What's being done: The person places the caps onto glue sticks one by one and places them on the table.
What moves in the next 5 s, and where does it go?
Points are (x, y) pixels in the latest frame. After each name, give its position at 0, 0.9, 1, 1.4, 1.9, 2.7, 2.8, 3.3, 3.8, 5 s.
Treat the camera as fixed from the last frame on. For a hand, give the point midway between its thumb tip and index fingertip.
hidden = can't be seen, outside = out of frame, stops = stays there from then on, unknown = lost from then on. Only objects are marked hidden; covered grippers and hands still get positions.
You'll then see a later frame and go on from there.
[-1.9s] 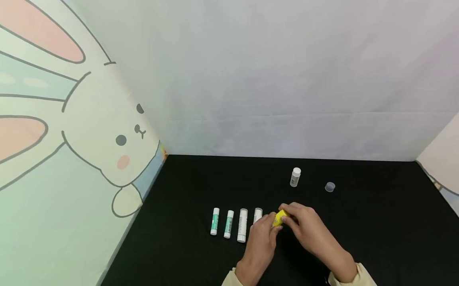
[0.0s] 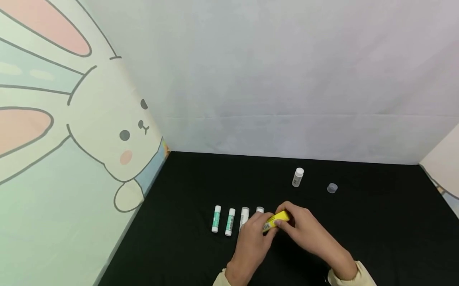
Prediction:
yellow glue stick: (273, 222) (245, 230) (243, 230) (235, 237) (224, 244) (217, 256) stops
left hand: (279, 226) (252, 230) (250, 231) (239, 238) (227, 252) (219, 260) (218, 260) (217, 261) (231, 239) (285, 200)
right hand: (276, 222) (248, 225) (245, 226) (237, 230) (224, 239) (217, 249) (216, 250) (217, 250) (236, 239) (312, 199)

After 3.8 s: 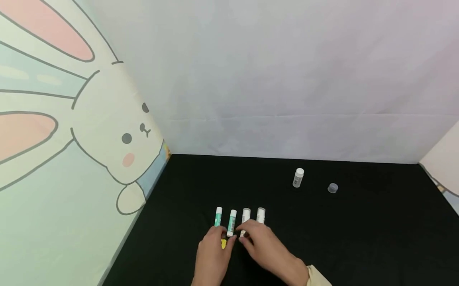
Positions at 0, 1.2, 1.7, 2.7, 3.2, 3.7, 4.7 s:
white glue stick: (298, 177) (298, 177) (298, 177) (298, 177) (298, 179) (298, 179) (299, 187)
left hand: (233, 240) (286, 201) (290, 197) (292, 182) (297, 182) (301, 179) (304, 191)
right hand: (237, 240) (312, 199) (326, 196) (338, 190) (336, 187) (334, 190) (329, 191)

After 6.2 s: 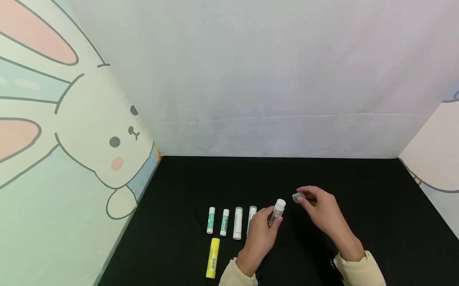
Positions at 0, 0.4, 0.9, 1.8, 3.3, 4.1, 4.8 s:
white glue stick: (277, 211) (272, 215) (270, 219) (263, 225) (259, 240) (254, 244) (247, 251)
clear plastic cap: (298, 198) (291, 200) (283, 204) (272, 211) (263, 230) (258, 234) (249, 239)
left hand: (283, 216) (280, 220) (277, 223) (270, 230) (267, 249) (263, 255) (252, 264)
right hand: (301, 198) (293, 200) (285, 203) (274, 210) (262, 232) (257, 235) (246, 244)

